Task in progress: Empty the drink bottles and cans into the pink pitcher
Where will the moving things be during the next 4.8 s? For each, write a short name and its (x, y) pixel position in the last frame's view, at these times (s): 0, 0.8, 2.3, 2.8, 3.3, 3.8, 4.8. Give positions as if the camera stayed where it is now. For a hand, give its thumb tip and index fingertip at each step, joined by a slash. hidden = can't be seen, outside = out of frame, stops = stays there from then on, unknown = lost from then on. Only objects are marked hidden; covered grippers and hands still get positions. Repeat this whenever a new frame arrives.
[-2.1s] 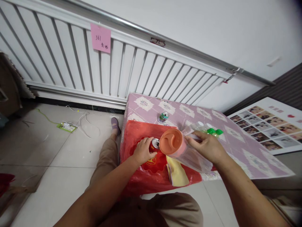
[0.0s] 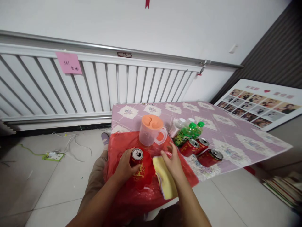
yellow cleaning cloth: (164, 178) (172, 174) (144, 166) (141, 166) (147, 152) (148, 155) (142, 175)
right hand: (162, 150)/(169, 142) (172, 170)/(172, 161) (151, 178)/(138, 166) (146, 180)/(135, 165) (149, 157)/(142, 149) (152, 158)/(146, 153) (146, 168)/(140, 155)

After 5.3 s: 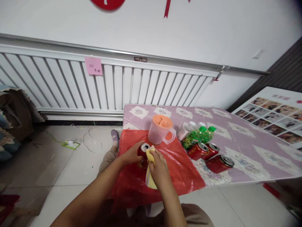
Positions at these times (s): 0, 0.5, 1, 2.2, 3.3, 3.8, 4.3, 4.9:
red drink can: (144, 151) (144, 150) (144, 150) hidden (164, 166) (194, 168) (202, 167) (209, 165)
yellow cleaning cloth: (151, 167) (151, 167) (151, 167) (153, 170) (170, 174) stops
right hand: (153, 162)/(150, 151) (153, 163)/(149, 151) (154, 162)/(150, 152) (160, 170)/(157, 154) (165, 180)/(166, 160) (188, 174)/(192, 165) unknown

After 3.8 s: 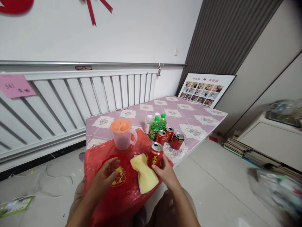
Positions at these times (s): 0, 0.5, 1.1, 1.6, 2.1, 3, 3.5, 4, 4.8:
red drink can: (155, 156) (163, 150) (169, 145) stops
teal green drink can: hidden hidden hidden hidden hidden hidden hidden (114, 122) (104, 153)

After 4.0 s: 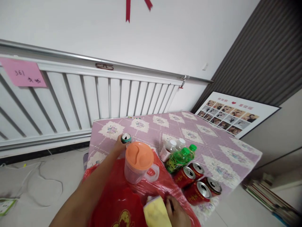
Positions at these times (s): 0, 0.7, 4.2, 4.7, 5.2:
pink pitcher with orange lid: (138, 163) (138, 163) (167, 215) (161, 221) (159, 220)
teal green drink can: (126, 139) (109, 199) (113, 223) (111, 219) (115, 222)
left hand: (129, 138)/(127, 136) (113, 209)/(107, 176) outside/(113, 204) outside/(109, 201) outside/(113, 203)
right hand: (168, 199)/(165, 197) (167, 198)/(165, 197) (188, 205)/(188, 206) (176, 209)/(184, 219) (167, 205)/(177, 214)

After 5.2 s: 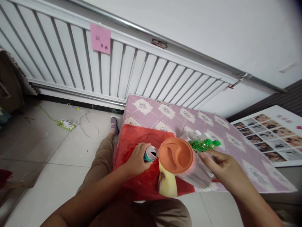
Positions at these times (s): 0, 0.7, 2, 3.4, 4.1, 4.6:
right hand: (199, 153)/(200, 161) (191, 150)/(194, 158) (186, 150)/(194, 159) (186, 150)/(198, 159) (185, 149)/(195, 157) (184, 149)/(195, 157)

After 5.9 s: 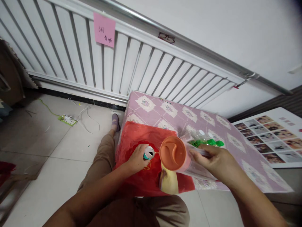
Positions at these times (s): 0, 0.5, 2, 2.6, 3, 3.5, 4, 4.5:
pink pitcher with orange lid: (185, 160) (185, 160) (182, 159) (182, 159) (182, 159) (181, 158) (180, 156) (179, 156)
right hand: (189, 149)/(201, 160) (188, 150)/(198, 160) (185, 150)/(196, 159) (184, 149)/(194, 158) (184, 149)/(195, 158) (183, 149)/(193, 157) (181, 146)/(191, 155) (179, 146)/(191, 155)

